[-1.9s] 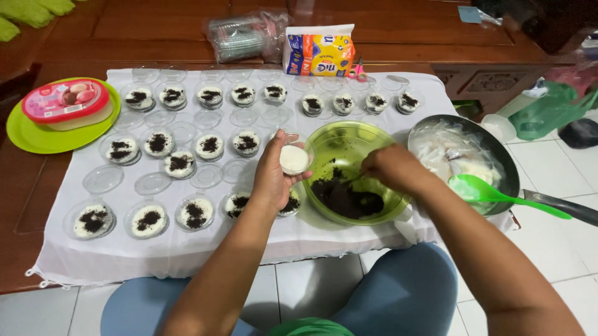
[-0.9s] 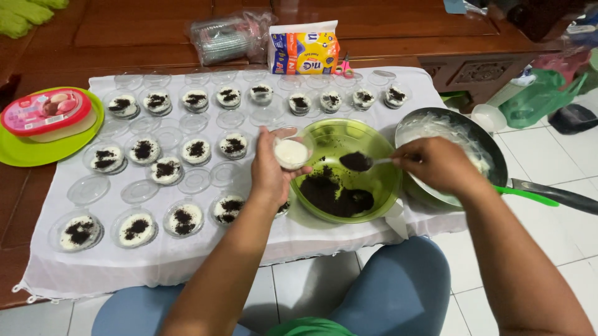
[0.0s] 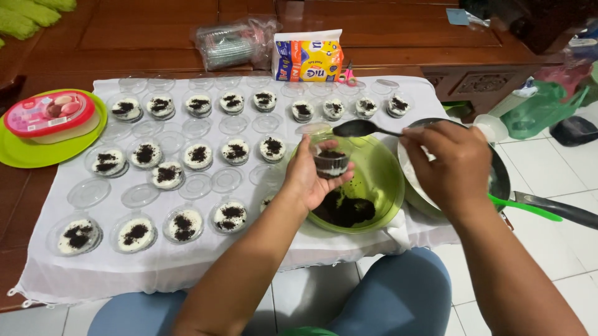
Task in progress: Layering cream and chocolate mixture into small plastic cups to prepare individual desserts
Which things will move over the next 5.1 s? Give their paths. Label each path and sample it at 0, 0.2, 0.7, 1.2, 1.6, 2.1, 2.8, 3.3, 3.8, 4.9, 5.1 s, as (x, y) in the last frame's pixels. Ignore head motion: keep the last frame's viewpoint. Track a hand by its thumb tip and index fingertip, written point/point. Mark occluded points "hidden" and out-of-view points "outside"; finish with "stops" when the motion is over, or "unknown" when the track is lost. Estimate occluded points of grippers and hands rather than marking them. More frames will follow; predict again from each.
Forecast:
small clear plastic dessert cup: (331, 161) (332, 162) (340, 173) (336, 172) (324, 163) (346, 172) (401, 181) (403, 180) (392, 172) stops
metal spoon: (374, 130) (388, 128) (370, 168) (366, 165) (389, 169) (408, 176) stops
green plastic serving spoon: (509, 203) (509, 203) (509, 203) (509, 203) (509, 203) (509, 203) (515, 179) (505, 172) (468, 158) (497, 165) (495, 168)
left hand: (305, 136)/(336, 144) (313, 134)/(337, 144) (326, 145)/(350, 151) (321, 146)/(343, 150) (305, 138)/(332, 144) (329, 144)/(355, 153) (387, 151)/(412, 164) (392, 152)/(415, 164) (379, 145)/(401, 156) stops
right hand: (404, 134)/(404, 136) (419, 138)/(422, 141) (395, 172)/(400, 171) (400, 161)/(400, 163) (421, 175)/(419, 170) (407, 182)/(403, 180) (537, 189)/(525, 188) (510, 179)/(508, 180) (462, 164)/(458, 159) (503, 169)/(502, 167) (501, 174)/(498, 172)

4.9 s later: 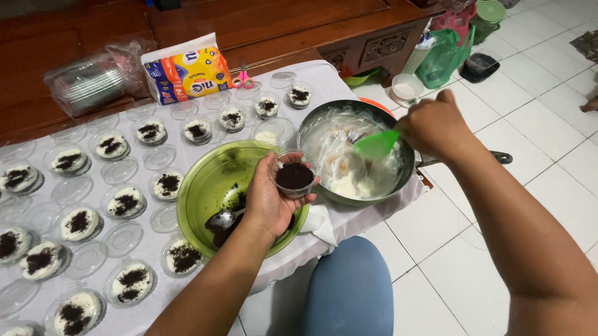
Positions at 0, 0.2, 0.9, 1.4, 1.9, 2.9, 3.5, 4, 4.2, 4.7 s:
small clear plastic dessert cup: (294, 176) (294, 176) (291, 176) (284, 177) (278, 172) (320, 144) (314, 144) (312, 144) (310, 144) (317, 142)
green plastic serving spoon: (383, 143) (384, 146) (380, 174) (339, 171) (334, 137) (348, 116) (346, 119) (343, 110) (338, 116) (362, 103)
left hand: (271, 153)/(300, 156) (270, 153)/(299, 156) (267, 154)/(297, 156) (260, 154)/(290, 157) (254, 153)/(281, 154) (301, 118)/(321, 123) (297, 119)/(312, 119) (293, 119)/(309, 123) (290, 120)/(306, 123) (296, 121)/(318, 124)
right hand: (405, 135)/(405, 133) (406, 140)/(404, 139) (404, 167)/(403, 167) (358, 170)/(357, 167) (359, 148)/(351, 143) (394, 112)/(384, 107) (402, 113)/(389, 112) (396, 105)/(387, 107) (398, 113)/(383, 113) (404, 119)/(399, 109)

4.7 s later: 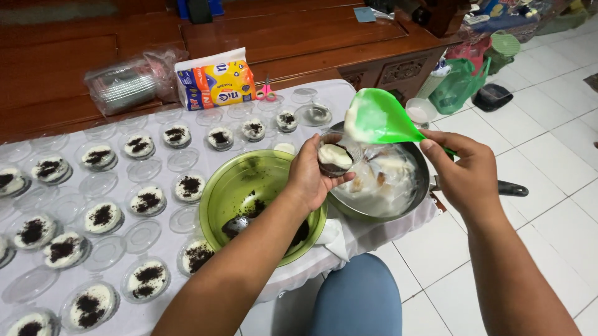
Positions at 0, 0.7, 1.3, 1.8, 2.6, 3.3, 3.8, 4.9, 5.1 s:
small clear plastic dessert cup: (335, 158) (308, 152) (299, 152) (312, 154) (322, 156) (314, 156) (300, 156) (303, 161) (297, 159)
green plastic serving spoon: (391, 124) (389, 203) (341, 164) (378, 126) (367, 136) (372, 135) (406, 145) (360, 196) (343, 179)
left hand: (317, 135)/(338, 140) (288, 131)/(310, 132) (277, 131)/(302, 131) (294, 134)/(315, 135) (304, 135)/(320, 139) (293, 141)/(315, 136) (278, 141)/(302, 137) (283, 143)/(307, 142) (276, 141)/(300, 139)
right hand: (424, 142)/(419, 132) (409, 194)/(413, 196) (365, 172)/(362, 171) (404, 145)/(399, 141) (406, 140)/(405, 144) (410, 148)/(414, 139) (438, 148)/(439, 149) (384, 192)/(386, 191) (368, 181)/(367, 184)

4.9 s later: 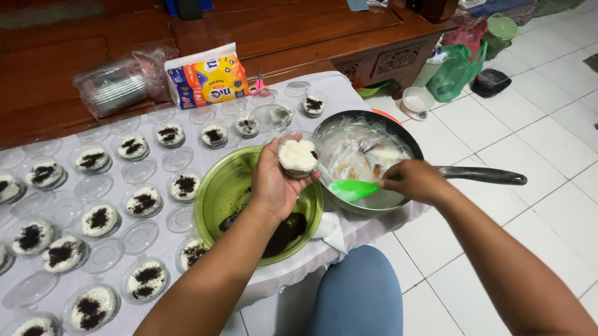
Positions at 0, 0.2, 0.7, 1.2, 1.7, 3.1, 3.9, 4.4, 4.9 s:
small clear plastic dessert cup: (298, 157) (292, 155) (292, 152) (317, 153) (311, 155) (312, 164) (309, 160) stops
green plastic serving spoon: (358, 189) (340, 173) (354, 135) (362, 129) (355, 128) (342, 143) (391, 165) (408, 138) (380, 172)
left hand: (277, 140)/(301, 137) (269, 138)/(294, 135) (272, 136)/(295, 134) (298, 135)/(314, 138) (290, 138)/(308, 138) (291, 141)/(310, 142) (287, 143)/(311, 141) (284, 142)/(309, 140) (281, 143)/(304, 139)
right hand: (381, 184)/(384, 183) (365, 173)/(365, 177) (379, 149)/(377, 145) (403, 130)/(402, 126) (397, 132)/(395, 126) (376, 149)/(378, 145) (417, 168)/(422, 173) (439, 156)/(438, 151) (406, 176)/(404, 176)

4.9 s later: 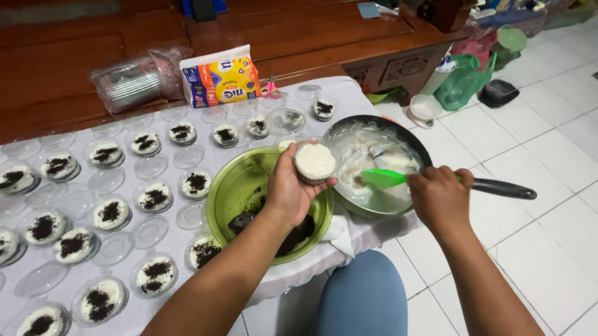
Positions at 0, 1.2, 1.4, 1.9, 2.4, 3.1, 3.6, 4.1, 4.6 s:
small clear plastic dessert cup: (316, 162) (337, 162) (335, 163) (336, 161) (336, 162) (334, 168) (330, 164) (305, 173) (306, 192)
green plastic serving spoon: (388, 178) (370, 144) (365, 147) (362, 151) (401, 138) (398, 175) (399, 182) (405, 185) (405, 185)
crumpled white tissue: (339, 234) (339, 234) (339, 234) (339, 234) (339, 234) (339, 234) (339, 234) (339, 234) (359, 197)
left hand: (292, 145)/(315, 142) (313, 149)/(329, 144) (313, 147)/(323, 140) (316, 145)/(324, 137) (313, 150)/(329, 145) (314, 150)/(335, 150) (311, 144)/(331, 147) (288, 150)/(311, 153) (294, 167)/(320, 175)
right hand: (414, 183)/(412, 183) (411, 161)/(405, 158) (404, 170)/(402, 173) (398, 170)/(396, 166) (439, 160)/(435, 156) (425, 189)/(422, 188) (423, 187)/(425, 181) (336, 245)/(333, 221) (386, 209)/(369, 197)

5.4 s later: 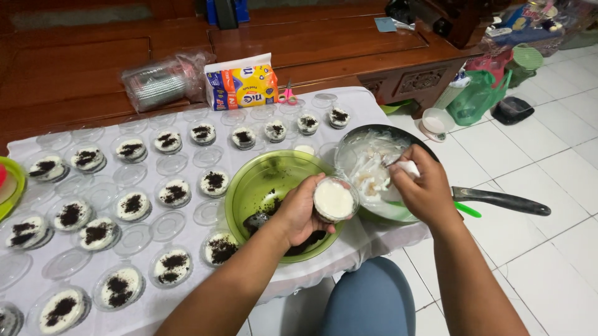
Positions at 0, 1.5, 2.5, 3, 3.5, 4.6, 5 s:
small clear plastic dessert cup: (335, 200) (335, 191) (352, 202) (352, 200) (343, 187) (272, 183) (254, 188)
crumpled white tissue: (405, 170) (380, 165) (341, 179) (345, 174) (367, 165) (349, 227) hidden
left hand: (327, 172)/(349, 185) (327, 169)/(342, 181) (342, 173)/(358, 188) (343, 174)/(360, 188) (324, 167)/(340, 170) (254, 170)/(275, 170) (234, 175)/(255, 173)
right hand: (392, 169)/(399, 171) (381, 162)/(372, 161) (337, 179)/(338, 177) (345, 174)/(345, 172) (361, 167)/(367, 165) (344, 236)/(341, 232) (303, 210)/(300, 207)

